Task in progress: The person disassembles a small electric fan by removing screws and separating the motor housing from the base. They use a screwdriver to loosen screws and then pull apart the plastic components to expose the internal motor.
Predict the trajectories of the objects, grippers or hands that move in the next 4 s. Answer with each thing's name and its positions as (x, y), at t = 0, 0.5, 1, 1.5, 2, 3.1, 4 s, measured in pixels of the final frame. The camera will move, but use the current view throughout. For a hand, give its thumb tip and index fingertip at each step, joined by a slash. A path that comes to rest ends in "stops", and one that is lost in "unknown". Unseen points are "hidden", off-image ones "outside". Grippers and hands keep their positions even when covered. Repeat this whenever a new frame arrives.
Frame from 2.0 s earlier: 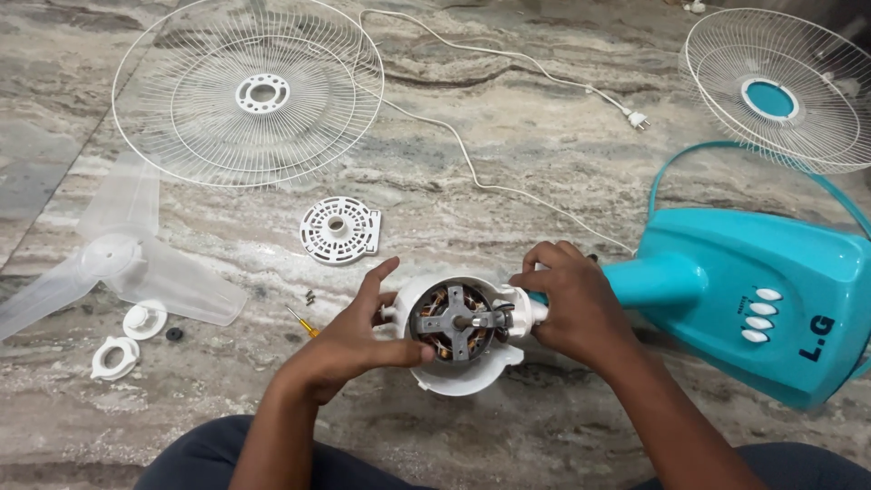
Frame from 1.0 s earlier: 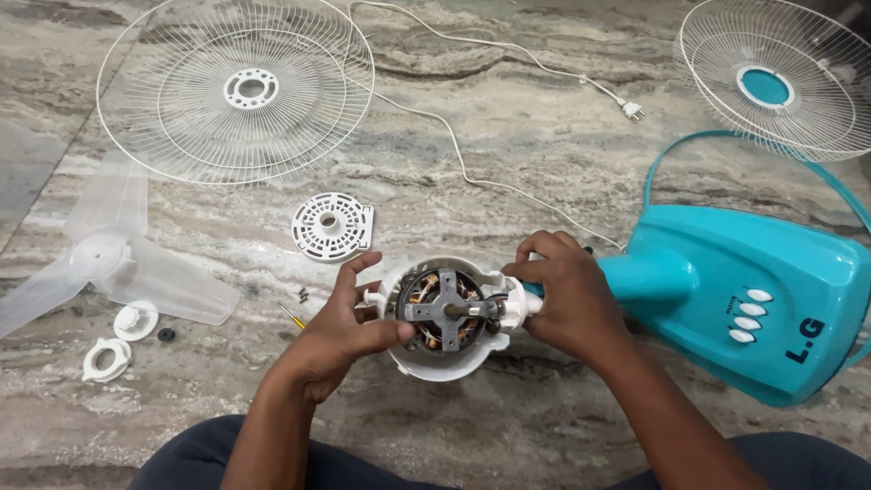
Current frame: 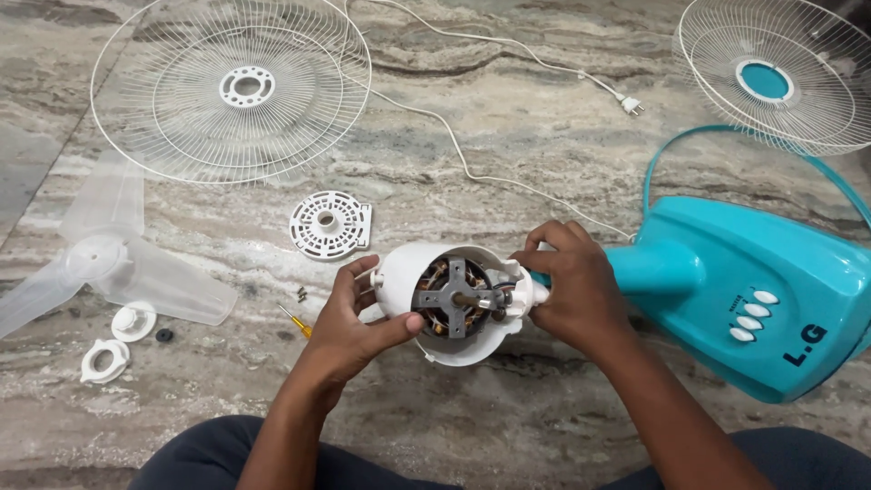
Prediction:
white plastic motor housing: (433, 298) (432, 293) (430, 292) (428, 290) (435, 298) (431, 289) (398, 285)
teal fan base with motor: (683, 272) (684, 272) (685, 274) (688, 271) (719, 252) (706, 263) (696, 277)
left hand: (421, 319)/(371, 264) (409, 304)/(371, 270) (410, 305)/(380, 268) (406, 301)/(371, 260) (399, 298)/(381, 279) (399, 300)/(376, 272) (392, 302)/(362, 269)

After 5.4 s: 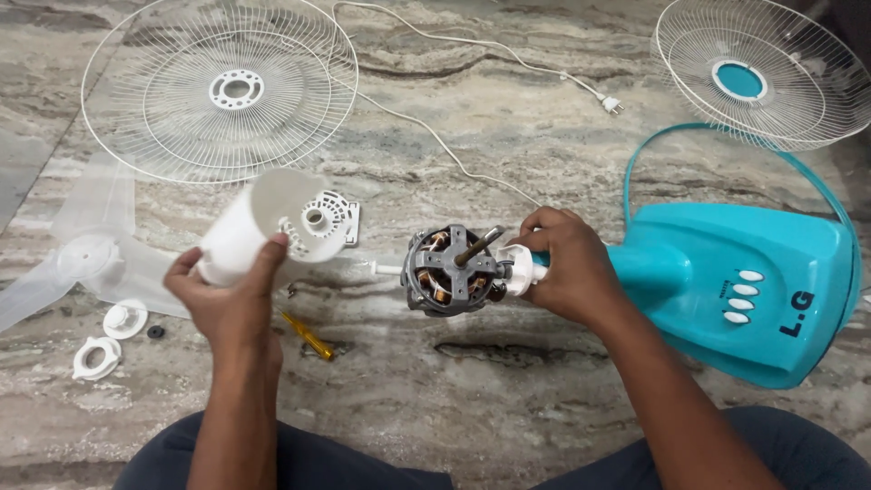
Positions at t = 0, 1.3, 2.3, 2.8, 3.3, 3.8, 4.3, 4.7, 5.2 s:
white plastic motor housing: (267, 229) (330, 233) (333, 241) (330, 236) (319, 215) (344, 215) (371, 192) (409, 135) (398, 142)
teal fan base with motor: (674, 274) (660, 269) (648, 257) (646, 253) (664, 257) stops
left hand: (284, 246)/(200, 250) (291, 245)/(279, 228) (290, 248)/(284, 230) (294, 244)/(273, 232) (341, 245)/(264, 193) (368, 262)/(307, 180) (352, 215)/(320, 203) (386, 238)/(373, 228) (398, 252)/(385, 243)
right hand: (508, 291)/(509, 257) (519, 298)/(500, 274) (507, 297)/(492, 260) (509, 301)/(488, 234) (518, 218)/(507, 187) (443, 210)/(444, 167) (440, 184)/(451, 199) (453, 174)/(466, 148) (430, 197)/(445, 163)

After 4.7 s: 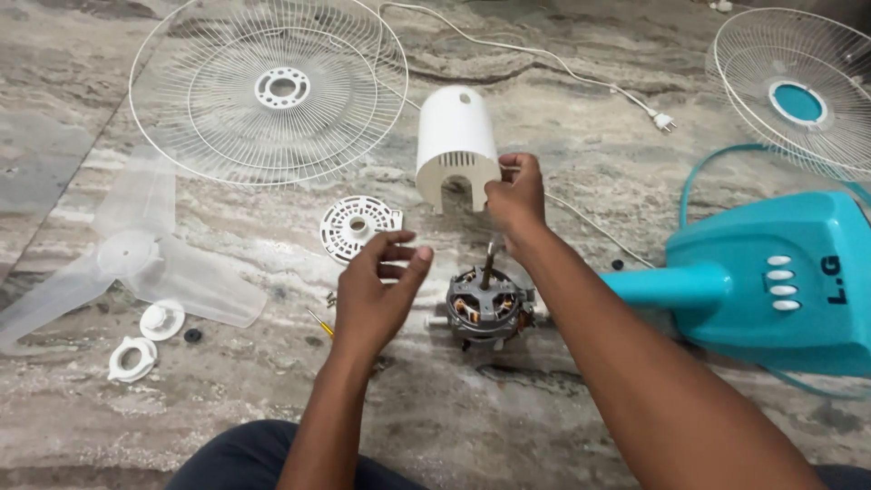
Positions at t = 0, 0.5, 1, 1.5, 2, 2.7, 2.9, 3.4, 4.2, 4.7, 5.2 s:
white plastic motor housing: (457, 146) (440, 150) (449, 150) stops
teal fan base with motor: (714, 289) (714, 289) (714, 289) (714, 289) (714, 289) (714, 289) (714, 289) (714, 289) (710, 286) (712, 286) (698, 308)
left hand: (428, 251)/(411, 238) (438, 265)/(422, 254) (430, 267)/(419, 257) (438, 282)/(425, 265) (399, 285)/(389, 282) (317, 265)/(308, 257) (338, 257)/(329, 260) (462, 346)/(426, 246) (484, 360)/(458, 265) (470, 354)/(450, 266) (434, 353)/(431, 271)
right hand: (489, 184)/(503, 158) (461, 206)/(477, 172) (513, 219)/(506, 199) (574, 320)/(569, 302) (579, 291)/(577, 280) (524, 287)/(539, 298) (546, 267)/(560, 276) (593, 313)/(601, 255) (584, 310)/(576, 269) (569, 313)/(569, 271) (559, 335)/(555, 279)

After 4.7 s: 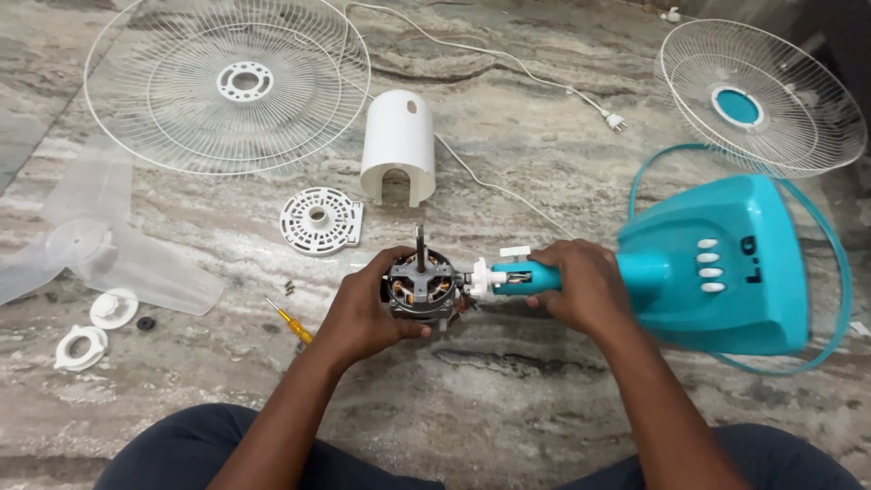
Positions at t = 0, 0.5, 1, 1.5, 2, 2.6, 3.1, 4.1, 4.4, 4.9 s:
teal fan base with motor: (653, 274) (640, 294) (639, 298) (643, 304) (634, 302) (643, 303) stops
bolt with white knob: (514, 253) (514, 253) (514, 253) (514, 253) (514, 253) (499, 267) stops
left hand: (432, 339)/(415, 255) (397, 338)/(396, 259) (408, 344)/(394, 260) (409, 338)/(385, 250) (406, 332)/(385, 254) (417, 344)/(401, 257) (414, 342)/(406, 255) stops
right hand: (529, 302)/(530, 262) (519, 322)/(518, 270) (519, 327)/(514, 283) (503, 283)/(511, 239) (502, 253)/(502, 243) (492, 269)/(484, 272) (489, 272)/(481, 274) (499, 257)/(488, 262) (474, 245)/(529, 268) (490, 268)/(525, 264)

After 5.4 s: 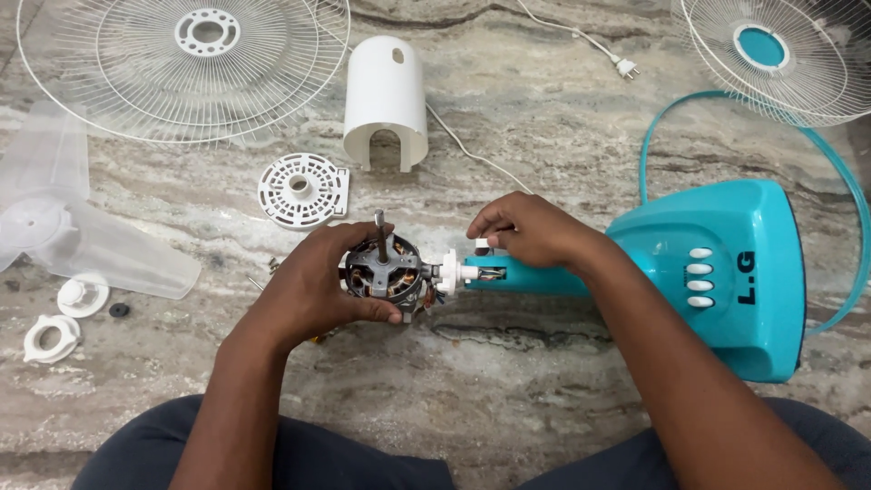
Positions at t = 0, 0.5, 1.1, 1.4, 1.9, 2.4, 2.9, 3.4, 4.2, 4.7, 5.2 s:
right hand: (490, 243)/(473, 236) (488, 244)/(476, 236) (486, 218)/(496, 230) (493, 236)/(487, 236) (470, 232)/(503, 245) (483, 225)/(481, 218) (471, 224)/(485, 217) (496, 226)/(467, 216) (482, 234)/(484, 234) (465, 233)/(490, 241) (470, 223)/(485, 229)

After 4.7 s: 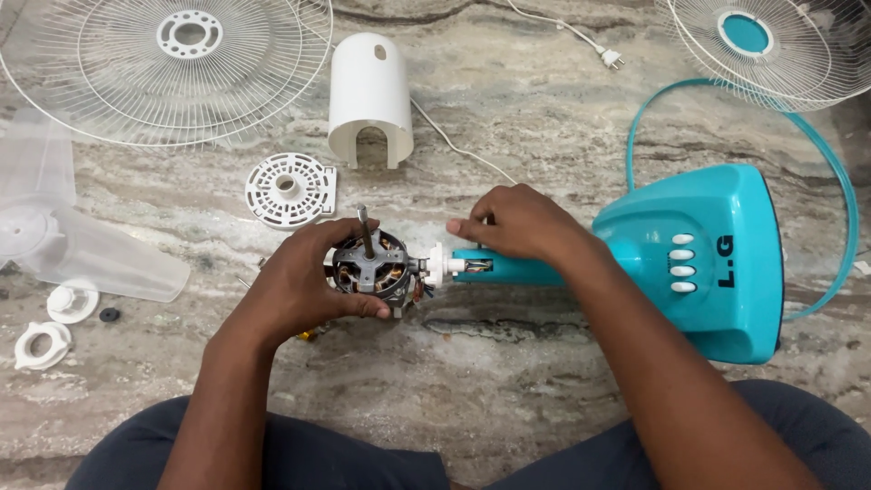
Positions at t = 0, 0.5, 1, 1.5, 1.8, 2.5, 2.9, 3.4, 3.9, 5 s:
bolt with white knob: (479, 241) (477, 234) (475, 237) (480, 235) (480, 237) (479, 242) (477, 233) (473, 232) (474, 218) (367, 247)
left hand: (389, 321)/(376, 227) (388, 321)/(375, 228) (389, 322)/(374, 227) (388, 321)/(375, 226) (389, 322)/(376, 226) (388, 322)/(377, 227) (390, 321)/(377, 225) (388, 321)/(374, 229) (389, 321)/(374, 228) (349, 263)/(353, 221)
right hand: (456, 227)/(481, 236) (460, 217)/(476, 223) (472, 229)/(468, 221) (457, 216)/(487, 237) (475, 232)/(470, 230) (466, 231)/(478, 238) (495, 229)/(465, 223) (474, 233)/(482, 221) (474, 216)/(467, 213) (384, 251)/(375, 219)

